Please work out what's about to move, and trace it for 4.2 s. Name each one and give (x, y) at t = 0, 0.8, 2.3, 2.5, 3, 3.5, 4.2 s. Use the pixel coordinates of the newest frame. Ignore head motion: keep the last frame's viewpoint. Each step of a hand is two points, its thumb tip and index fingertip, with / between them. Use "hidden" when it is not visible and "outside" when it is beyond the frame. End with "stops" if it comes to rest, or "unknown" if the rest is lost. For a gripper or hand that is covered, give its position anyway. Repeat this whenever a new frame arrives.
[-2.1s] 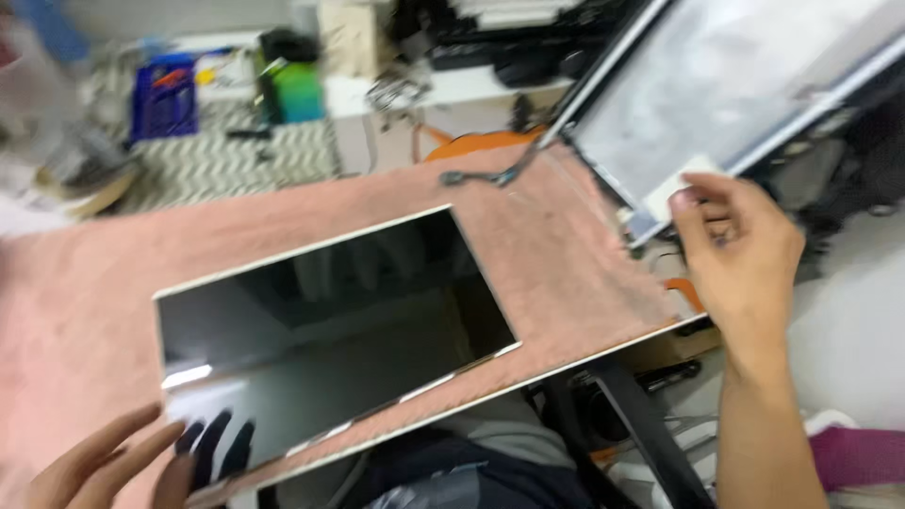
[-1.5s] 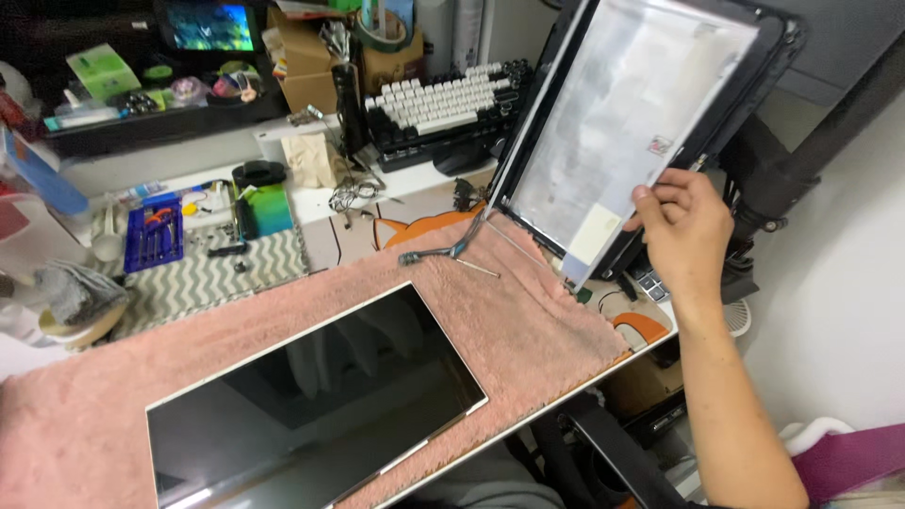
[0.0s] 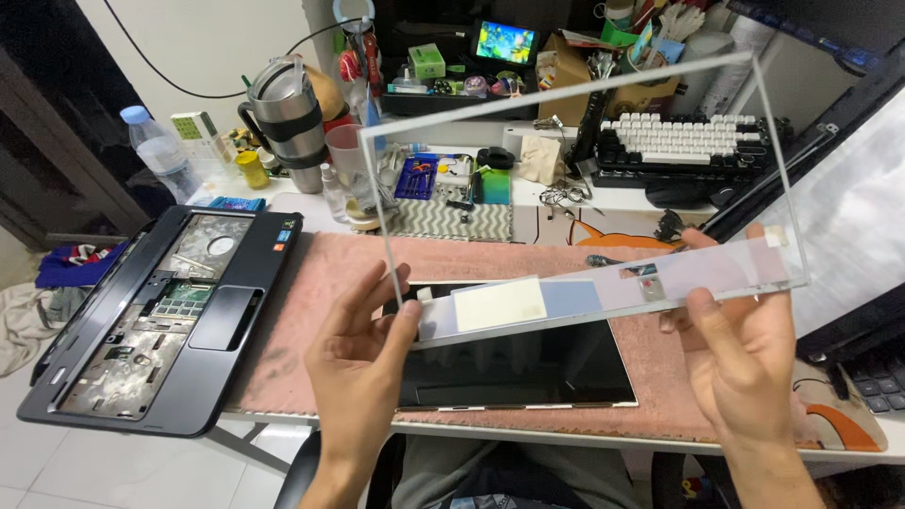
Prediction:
silver metal screen frame with label strip: (583, 205) (545, 190) (503, 340) (505, 338) (522, 342) (520, 338) (491, 338)
left hand: (415, 317)/(387, 272) (355, 305)/(326, 238) (378, 416)/(374, 384) (380, 420)/(375, 383) (383, 412)/(383, 373) (386, 414)/(378, 395) (379, 422)/(360, 416)
right hand: (700, 305)/(751, 238) (690, 313)/(726, 252) (640, 420)/(648, 381) (641, 419)/(643, 377) (681, 460)/(679, 419) (660, 441)/(660, 401) (640, 411)/(640, 388)

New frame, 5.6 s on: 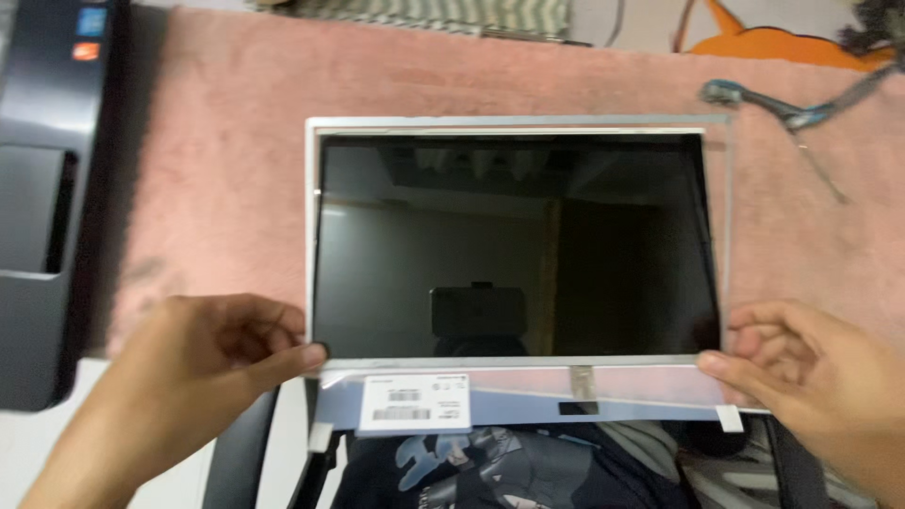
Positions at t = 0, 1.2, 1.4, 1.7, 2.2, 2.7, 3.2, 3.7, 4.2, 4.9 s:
silver metal screen frame with label strip: (519, 247) (508, 248) (502, 253) (501, 252) (516, 248) (507, 246) (506, 250) (502, 255) (502, 255) (524, 241)
left hand: (321, 366)/(306, 365) (303, 342)/(307, 367) (302, 342)/(302, 369) (303, 345)/(304, 353) (295, 329)/(288, 377) (302, 336)/(306, 331) (297, 326)/(317, 319) (298, 329)/(315, 340) (295, 325)/(312, 312) (289, 286)/(303, 275)
right hand: (705, 366)/(727, 334) (714, 312)/(723, 335) (708, 309)/(726, 334) (707, 308)/(756, 329) (735, 293)/(712, 286) (718, 297)/(700, 307) (718, 293)/(713, 308) (722, 293)/(704, 298) (716, 273)/(711, 298) (748, 266)/(729, 247)

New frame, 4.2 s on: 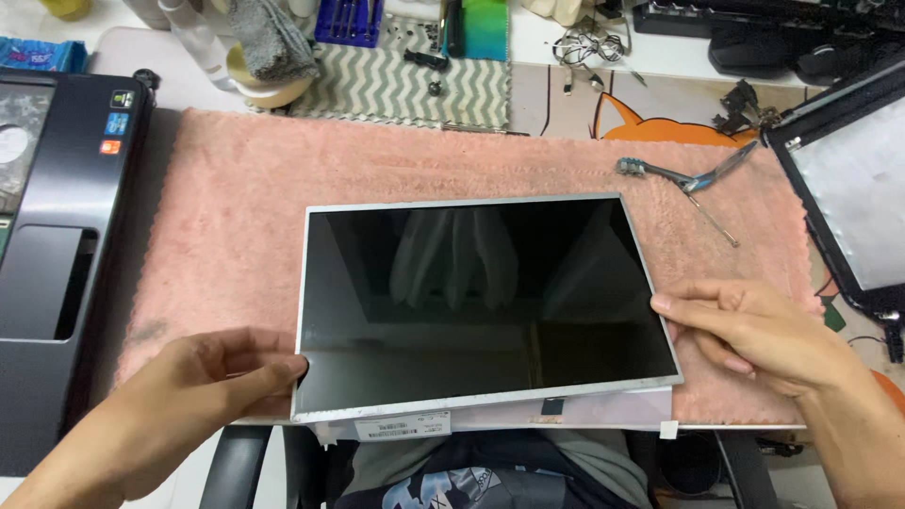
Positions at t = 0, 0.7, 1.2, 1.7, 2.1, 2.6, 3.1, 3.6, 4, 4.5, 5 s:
silver metal screen frame with label strip: (478, 304) (496, 291) (506, 310) (511, 289) (511, 272) (517, 299) (521, 309) (518, 317) (510, 321) (509, 322) (521, 321)
laptop LCD panel: (478, 304) (496, 291) (508, 313) (512, 292) (513, 275) (519, 302) (522, 311) (519, 320) (511, 323) (510, 324) (522, 323)
left hand: (299, 373)/(312, 362) (295, 338)/(306, 328) (298, 347)/(311, 311) (302, 229)/(320, 273) (289, 214)/(327, 239) (303, 198)/(351, 185) (317, 194)/(337, 226) (309, 191)/(318, 237) (297, 191)/(306, 234) (300, 192)/(319, 223) (344, 194)/(347, 228)
right hand: (656, 312)/(656, 334) (681, 305)/(665, 291) (684, 288)/(680, 300) (684, 229)/(659, 239) (711, 216)/(671, 209) (709, 220)/(693, 257) (702, 194)/(678, 212) (695, 198)/(677, 203) (695, 198)/(684, 211) (691, 195)/(697, 210) (723, 166)/(688, 191)

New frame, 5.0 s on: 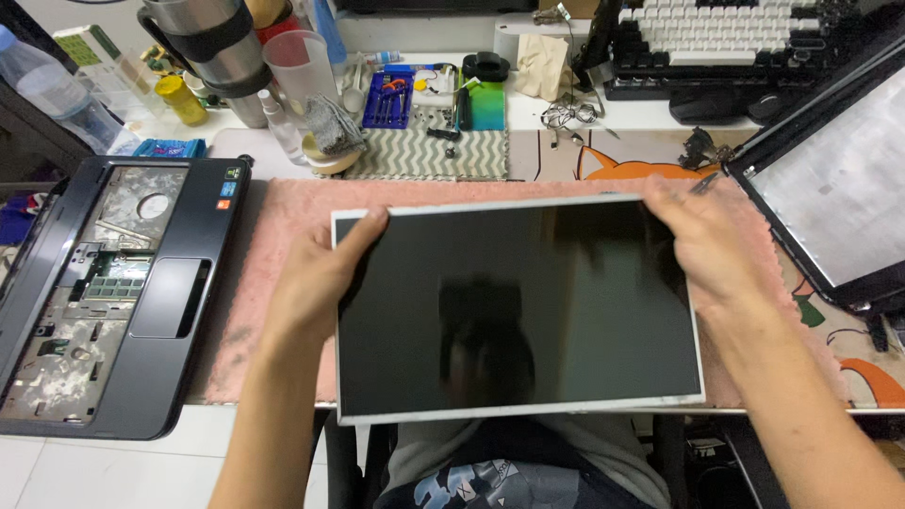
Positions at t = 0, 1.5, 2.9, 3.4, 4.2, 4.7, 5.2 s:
silver metal screen frame with label strip: (512, 307) (471, 295) (422, 299) (427, 294) (470, 288) (482, 284) (505, 282)
laptop LCD panel: (512, 307) (471, 293) (416, 295) (427, 292) (470, 284) (482, 280) (505, 278)
left hand: (382, 216)/(384, 241) (408, 338)/(379, 327) (348, 343)/(317, 327) (339, 341)/(306, 327) (348, 340)/(312, 328) (383, 330)/(363, 318) (499, 320)/(492, 312)
right hand: (652, 185)/(635, 208) (600, 350)/(618, 316) (426, 320)/(427, 325) (446, 339)/(452, 306) (528, 327)/(532, 318) (525, 318)/(529, 316) (526, 315)/(533, 312)

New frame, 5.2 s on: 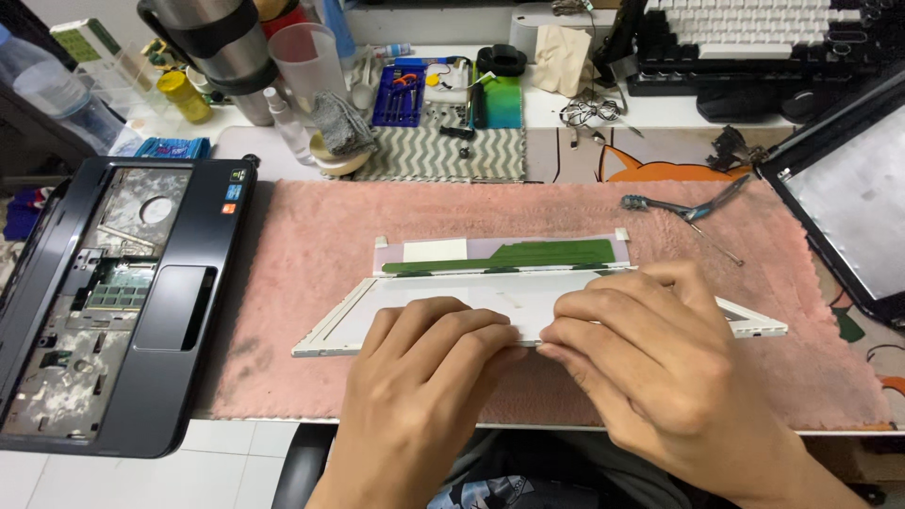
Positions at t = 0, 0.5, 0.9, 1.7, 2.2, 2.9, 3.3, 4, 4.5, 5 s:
silver metal screen frame with label strip: (523, 308) (523, 306) (533, 303) (551, 303) (556, 297) (550, 299) (548, 300) (540, 316) (516, 346) (569, 348)
laptop LCD panel: (523, 304) (523, 302) (533, 299) (552, 293) (557, 292) (551, 293) (549, 294) (540, 309) (517, 343) (569, 348)
left hand: (518, 351)/(510, 342) (486, 335)/(518, 347) (506, 334)/(522, 346) (619, 334)/(613, 339) (619, 325)/(613, 334) (618, 330)/(609, 333) (621, 333)/(613, 338) (619, 371)/(611, 355) (607, 419)/(609, 411) (349, 248)/(375, 216)
right hand: (547, 346)/(554, 343) (637, 354)/(657, 321) (661, 346)/(665, 338) (690, 382)/(721, 316) (763, 341)/(774, 335) (756, 345)/(772, 320) (739, 348)/(760, 341) (796, 324)/(705, 314) (714, 360)/(684, 315) (804, 305)/(762, 266)

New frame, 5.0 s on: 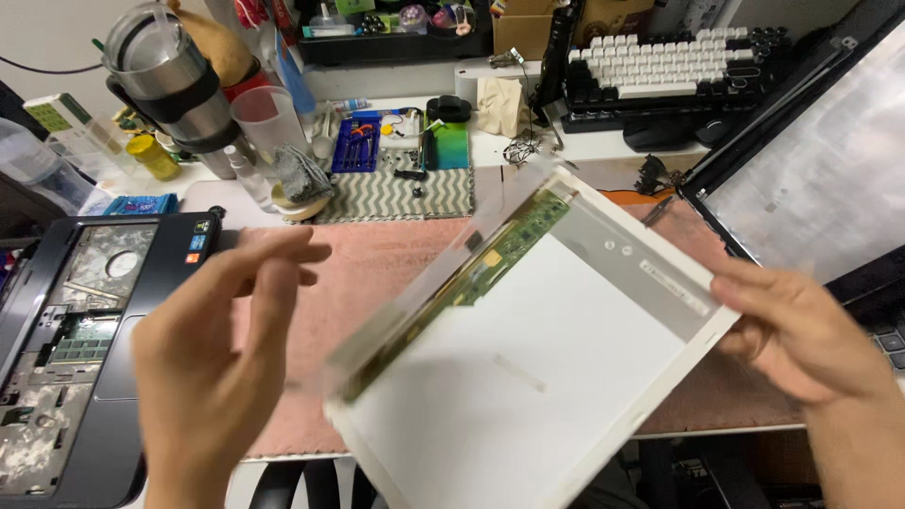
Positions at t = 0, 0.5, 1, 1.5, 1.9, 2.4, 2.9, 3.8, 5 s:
silver metal screen frame with label strip: (526, 361) (511, 429) (495, 401) (509, 400) (508, 398) (501, 393) (497, 393) (485, 394) (464, 385)
laptop LCD panel: (526, 361) (511, 422) (495, 395) (509, 397) (508, 394) (501, 388) (497, 389) (485, 388) (459, 384)
left hand: (293, 273)/(318, 245) (327, 219)/(429, 262) (379, 227)/(440, 303) (352, 281)/(460, 305) (363, 279)/(470, 298) (372, 300)/(459, 293) (366, 319)/(453, 291) (419, 311)/(439, 299) (366, 319)/(397, 303)
right hand: (719, 302)/(685, 271) (598, 289)/(559, 276) (592, 301)/(609, 337) (576, 311)/(566, 300) (564, 311)/(556, 304) (560, 312)/(552, 292) (558, 304)/(547, 296) (497, 298)/(489, 287) (417, 301)/(414, 308)

